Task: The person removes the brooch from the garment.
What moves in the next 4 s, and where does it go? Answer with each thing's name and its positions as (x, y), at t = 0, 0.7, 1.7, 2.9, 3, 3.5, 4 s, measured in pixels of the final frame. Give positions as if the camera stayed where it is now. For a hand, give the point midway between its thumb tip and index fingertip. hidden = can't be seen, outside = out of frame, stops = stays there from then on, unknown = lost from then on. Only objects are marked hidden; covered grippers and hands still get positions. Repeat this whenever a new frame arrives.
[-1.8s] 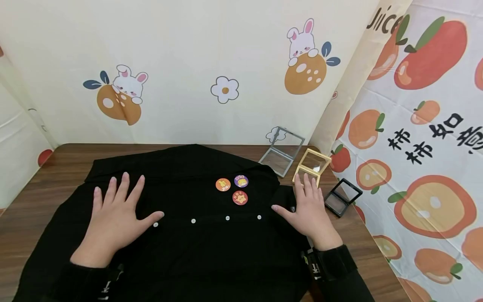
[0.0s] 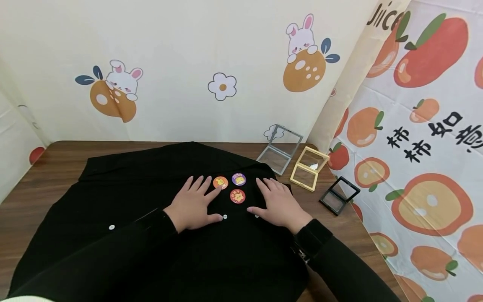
red round badge with star design: (238, 196) (238, 196) (237, 195) (236, 194) (236, 193) (236, 190) (236, 186)
right hand: (253, 195) (244, 195) (240, 198) (240, 197) (240, 197) (239, 193) (240, 191)

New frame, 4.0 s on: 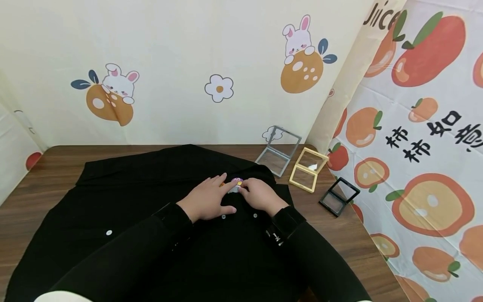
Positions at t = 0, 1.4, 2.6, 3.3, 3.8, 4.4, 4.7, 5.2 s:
left hand: (236, 195) (230, 199) (230, 202) stops
right hand: (238, 193) (239, 199) (233, 207) stops

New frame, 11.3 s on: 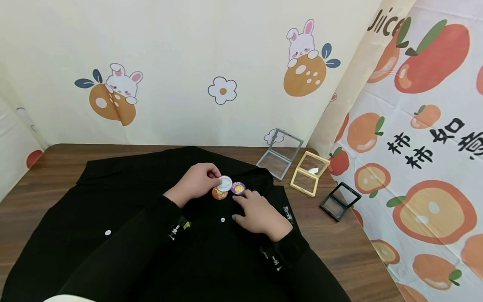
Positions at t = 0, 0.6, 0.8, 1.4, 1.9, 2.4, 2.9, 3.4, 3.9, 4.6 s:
red round badge with star design: (224, 183) (225, 178) (224, 179) (225, 184) (227, 185) (227, 183) (227, 183) (226, 183) (225, 186) (226, 193)
left hand: (220, 181) (218, 180) (217, 184) (218, 188) (220, 191) (220, 190) (219, 190) (219, 189) (218, 185) (219, 191)
right hand: (232, 206) (228, 183) (226, 184) (226, 189) (229, 189) (229, 186) (228, 186) (228, 186) (226, 188) (225, 190)

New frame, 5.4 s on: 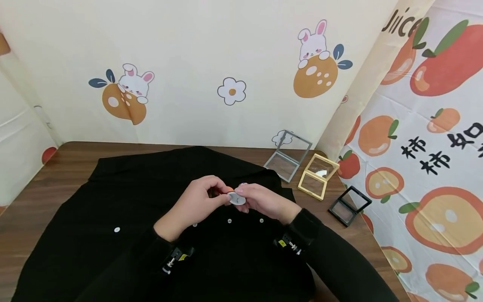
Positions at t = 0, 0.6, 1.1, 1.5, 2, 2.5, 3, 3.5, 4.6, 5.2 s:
red round badge with star design: (236, 198) (251, 188) (276, 167) (284, 156) (283, 159) (281, 163) stops
left hand: (229, 197) (204, 193) (203, 201) stops
right hand: (234, 197) (245, 191) (276, 171) (284, 159) (284, 160) (283, 163) (281, 165) (281, 166) (234, 195) (233, 202)

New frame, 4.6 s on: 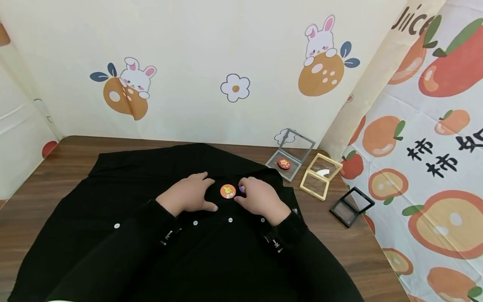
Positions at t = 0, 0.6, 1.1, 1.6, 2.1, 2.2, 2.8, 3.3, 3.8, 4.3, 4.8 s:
orange round badge: (228, 191) (228, 191) (227, 191) (226, 191) (227, 189) (226, 188) (226, 183) (225, 181) stops
left hand: (214, 195) (221, 192) (220, 195) (220, 195) (217, 194) (217, 194) (223, 189) (224, 188) (223, 187) (220, 187) (217, 189)
right hand: (237, 195) (235, 202) (230, 195) (228, 193) (229, 191) (229, 191) (229, 186) stops

